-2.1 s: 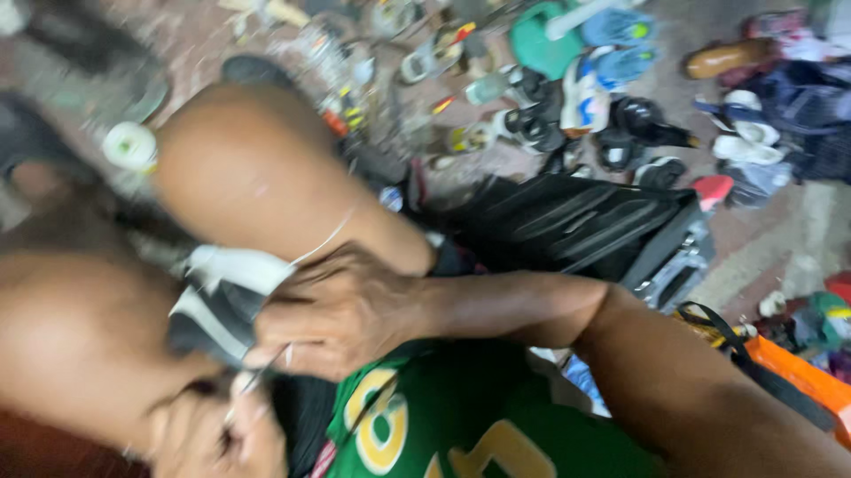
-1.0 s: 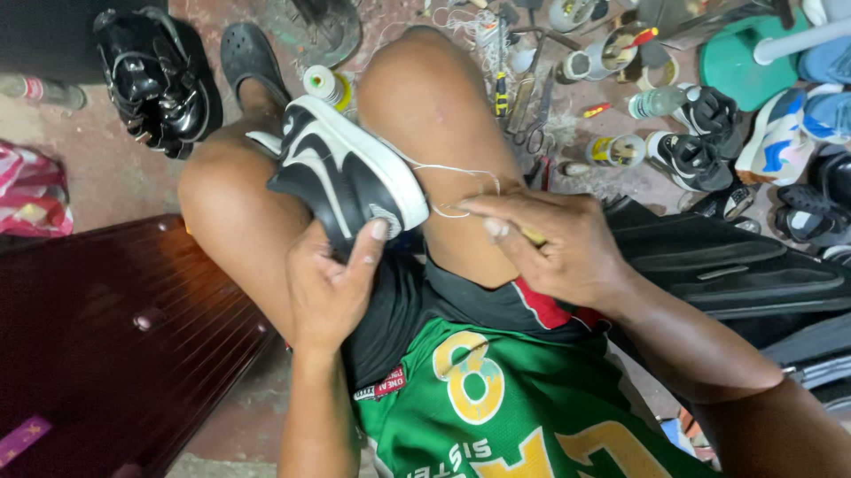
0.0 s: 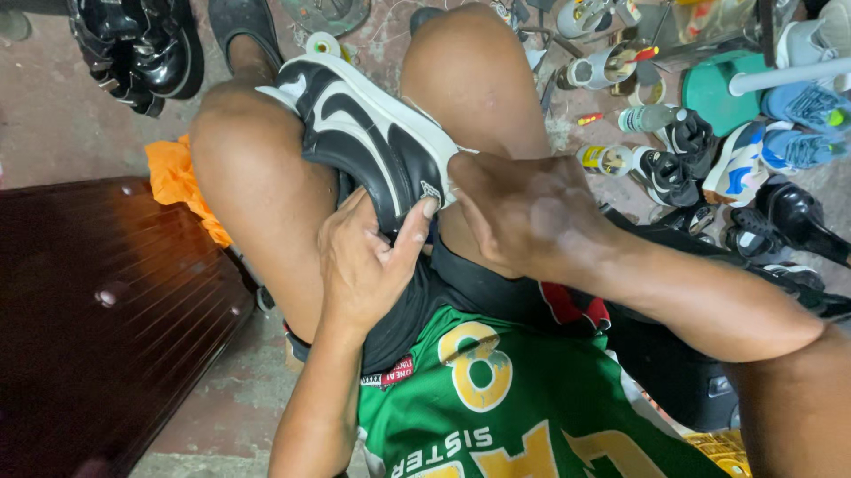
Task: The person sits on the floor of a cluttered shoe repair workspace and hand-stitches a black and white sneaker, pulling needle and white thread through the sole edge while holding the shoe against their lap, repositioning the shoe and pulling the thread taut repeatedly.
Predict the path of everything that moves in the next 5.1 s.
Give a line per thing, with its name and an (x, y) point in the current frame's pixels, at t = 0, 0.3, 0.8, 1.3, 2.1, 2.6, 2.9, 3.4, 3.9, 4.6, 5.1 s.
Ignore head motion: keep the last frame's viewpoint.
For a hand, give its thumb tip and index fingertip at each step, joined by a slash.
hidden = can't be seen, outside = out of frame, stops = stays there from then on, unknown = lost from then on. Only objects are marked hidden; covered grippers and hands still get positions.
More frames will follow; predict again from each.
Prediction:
black and white sneaker: (366, 143) (387, 148) (409, 139) (409, 160) (384, 179) (383, 174) (387, 177) (389, 176) (387, 177) (403, 176) (402, 176)
wooden-handled stitching awl: (526, 199) (551, 194) (590, 185) (584, 181) (485, 197) (487, 188) hidden hidden hidden (500, 192) hidden
white thread: (465, 150) (341, 259) (267, 291) (426, 228) (454, 148) (353, 272) (462, 151) (462, 153) (475, 153) stops
left hand: (425, 211)/(409, 208) (228, 295)/(248, 294) (446, 220)/(432, 196) (383, 244)/(374, 247) (380, 251)/(381, 242) (303, 296)/(310, 293) (370, 228)/(381, 233) (413, 214)/(430, 193) (411, 222)/(422, 186) (424, 216)/(436, 220) (422, 210)/(437, 220)
right hand: (470, 200)/(468, 179) (531, 183)/(528, 175) (556, 178)/(560, 180) (548, 179)/(551, 178) (494, 206)/(489, 191) (498, 195)/(492, 180) (495, 205)/(482, 188) (510, 215)/(490, 205) (524, 231)/(500, 203) (495, 219)/(525, 183) (511, 203)/(502, 172)

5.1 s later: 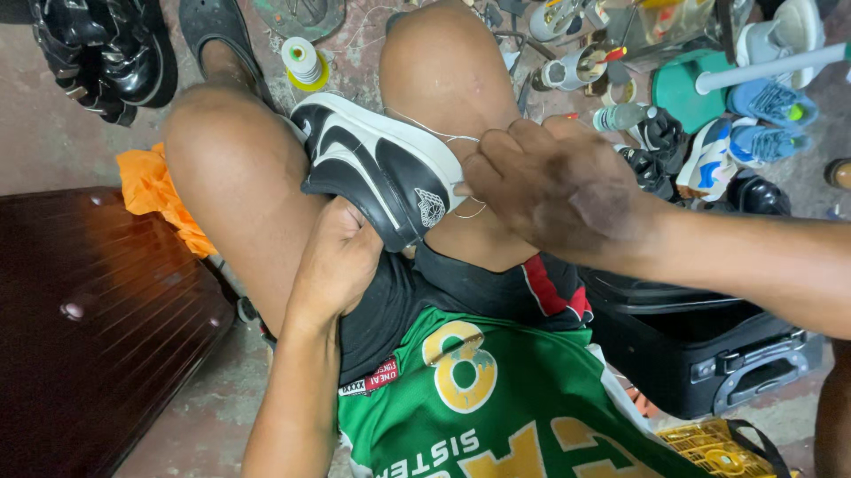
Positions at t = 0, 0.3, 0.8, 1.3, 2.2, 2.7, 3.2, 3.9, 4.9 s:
black and white sneaker: (379, 170) (379, 169) (379, 155) (373, 136) (373, 139) (378, 140) (369, 139) (373, 165) (358, 110)
wooden-handled stitching awl: hidden hidden hidden hidden hidden hidden hidden (468, 190) (526, 184)
white thread: (455, 138) (490, 145) (474, 173) (466, 175) (473, 208) (523, 127) (481, 172) (453, 210) (322, 165)
left hand: (400, 203)/(416, 213) (396, 203)/(413, 200) (379, 244)/(351, 219) (441, 192)/(435, 180) (473, 227)/(444, 120) (509, 248)/(430, 112) (505, 244)/(417, 107) (367, 214)/(380, 216) (443, 198)/(422, 195)
right hand: (488, 191)/(477, 159) (506, 153)/(550, 130) (507, 186)/(518, 165) (493, 186)/(517, 168) (478, 223)/(484, 205) unknown

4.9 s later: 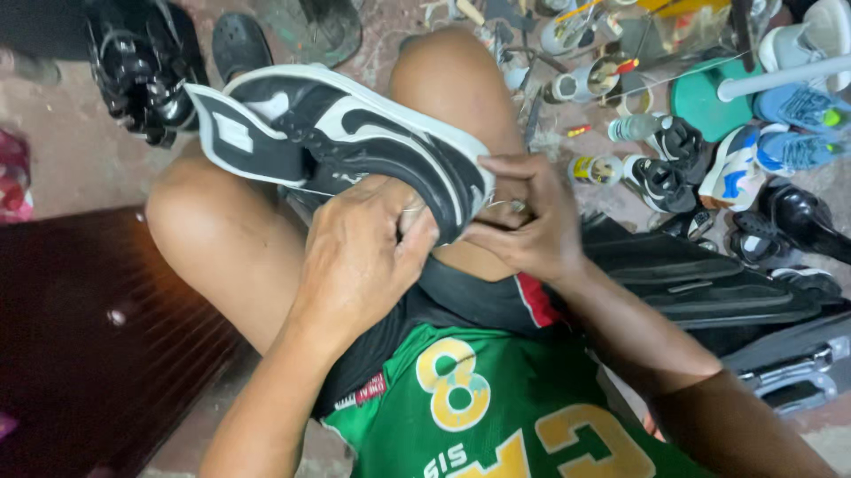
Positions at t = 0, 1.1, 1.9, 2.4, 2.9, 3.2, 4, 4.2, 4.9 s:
black and white sneaker: (352, 143) (355, 158) (353, 155) (330, 145) (357, 164) (356, 160) (349, 158) (343, 152) (365, 151)
wooden-handled stitching awl: (512, 206) (515, 233) (451, 231) (428, 199) (538, 175) (519, 233) (455, 220) (475, 215) (532, 199)
white thread: (319, 194) (266, 238) (285, 228) (261, 236) (480, 201) (277, 236) (285, 235) (280, 232) (346, 268)
left hand: (428, 221)/(409, 218) (377, 230)/(378, 231) (390, 245)/(396, 221) (380, 217)/(385, 220) (351, 249)/(370, 202) (385, 246)/(384, 219) (403, 248)/(391, 246) (404, 240)/(375, 253) (295, 313)/(252, 291)
right hand: (454, 236)/(490, 160) (490, 276)/(483, 170) (416, 222)/(446, 228) (400, 182)/(427, 192) (550, 152)/(518, 174) (497, 233)/(481, 205) (499, 263)/(468, 220) (460, 235)/(451, 217) (509, 203)/(504, 199)

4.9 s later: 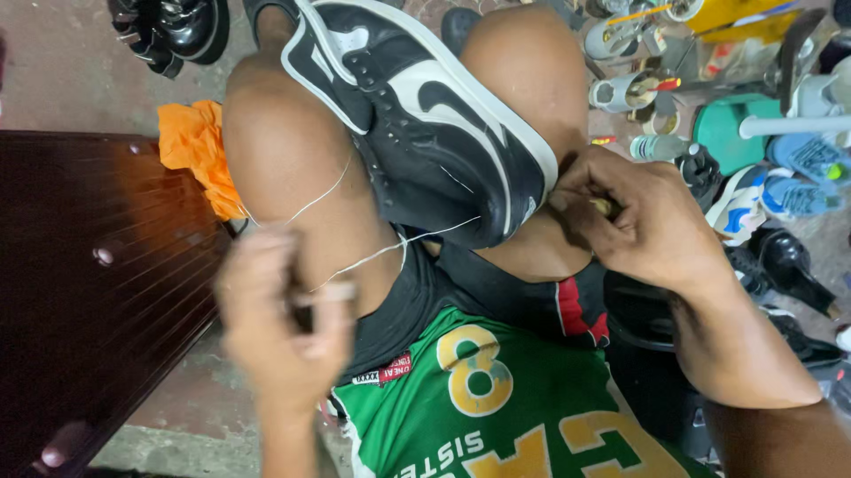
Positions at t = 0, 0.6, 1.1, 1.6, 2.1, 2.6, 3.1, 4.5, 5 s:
black and white sneaker: (425, 122) (416, 122) (407, 128) (421, 128) (436, 127) (437, 122) (420, 130) (471, 115) (450, 123)
wooden-handled stitching awl: (598, 206) (550, 198) hidden hidden hidden hidden hidden (602, 206) (604, 247)
white thread: (392, 247) (423, 244) (554, 170) (557, 186) (560, 204) (581, 156) (545, 204) (530, 221) (552, 248)
left hand: (329, 288)/(289, 258) (365, 228)/(380, 241) (433, 216)/(443, 208) (444, 214)/(430, 220) (451, 213)/(433, 225) (459, 203)/(444, 216) (414, 196)/(430, 189) (500, 232)/(500, 225) (545, 268)/(546, 175)
right hand: (572, 206)/(568, 200) (564, 206)/(548, 199) (538, 229)/(532, 212) (561, 230)/(551, 201) (547, 220)/(592, 206) (570, 225)/(577, 197) (576, 221)/(621, 194) (554, 245)/(548, 192) (559, 260)/(560, 248)

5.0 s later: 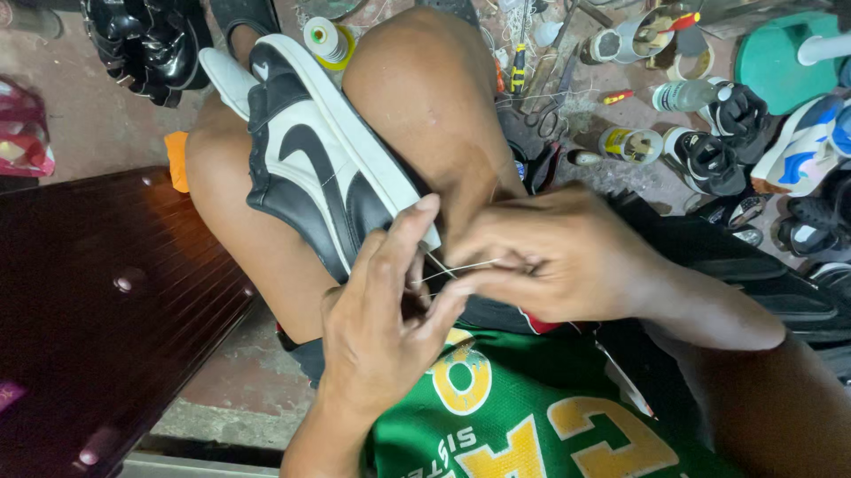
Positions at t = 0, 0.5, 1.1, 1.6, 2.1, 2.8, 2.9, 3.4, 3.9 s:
black and white sneaker: (326, 159) (308, 160) (308, 163) (324, 152) (323, 150) (336, 150) (334, 150) (337, 156) (295, 138)
wooden-handled stitching awl: (512, 263) (487, 262) (466, 262) (450, 238) (457, 229) (496, 240) (488, 239) (473, 233) (381, 201)
white thread: (455, 270) (481, 224) (423, 279) (332, 268) (278, 262) (235, 250) (231, 250) (237, 247) (239, 241)
left hand: (464, 284)/(424, 202) (466, 292)/(389, 202) (456, 295)/(381, 205) (347, 237)/(345, 242) (194, 273)/(181, 304) (363, 236)/(355, 244) (351, 235)/(338, 251) (359, 247)/(356, 246) (367, 220)/(357, 220)
right hand: (464, 280)/(465, 268) (764, 25)/(764, 23) (496, 251)/(480, 191) (413, 278)/(417, 206) (405, 265)/(412, 199) (453, 278)/(451, 189) (451, 264)/(464, 209) (474, 241)/(482, 253) (344, 178)/(376, 189)

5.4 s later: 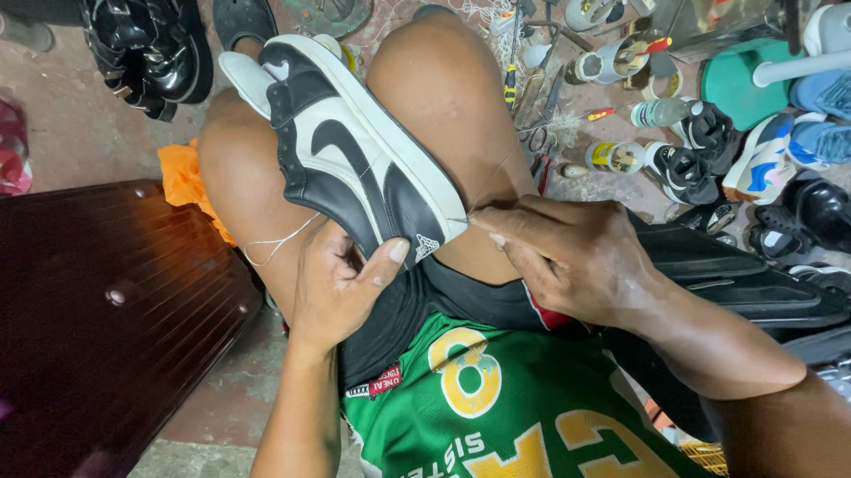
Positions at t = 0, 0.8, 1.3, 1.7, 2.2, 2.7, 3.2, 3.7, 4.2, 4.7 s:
black and white sneaker: (352, 153) (345, 137) (361, 139) (358, 136) (340, 140) (342, 147) (350, 144) (346, 146) (341, 137) (347, 137)
wooden-handled stitching awl: (468, 222) (504, 203) (526, 192) (560, 182) (489, 199) (511, 188) (534, 178) (558, 166) (565, 197) (574, 232)
white thread: (277, 243) (277, 234) (327, 269) (397, 252) (368, 219) (492, 173) (496, 190) (499, 207) (478, 220) (459, 236)
left hand: (400, 246)/(395, 227) (409, 230)/(393, 249) (198, 316)/(206, 329) (383, 283)/(350, 266) (342, 239)/(355, 233) (377, 238)/(400, 218) (393, 233)/(399, 223) (335, 237)/(329, 216) (457, 239)/(459, 223) (462, 270)/(447, 186)
right hand: (502, 240)/(479, 215) (482, 239)/(478, 218) (523, 200)/(521, 192) (531, 195)/(519, 186) (499, 207)/(493, 195) (479, 228)/(471, 217) (492, 229)/(492, 208) (540, 200)/(574, 176) (502, 243)/(546, 222) (525, 263)/(533, 247)

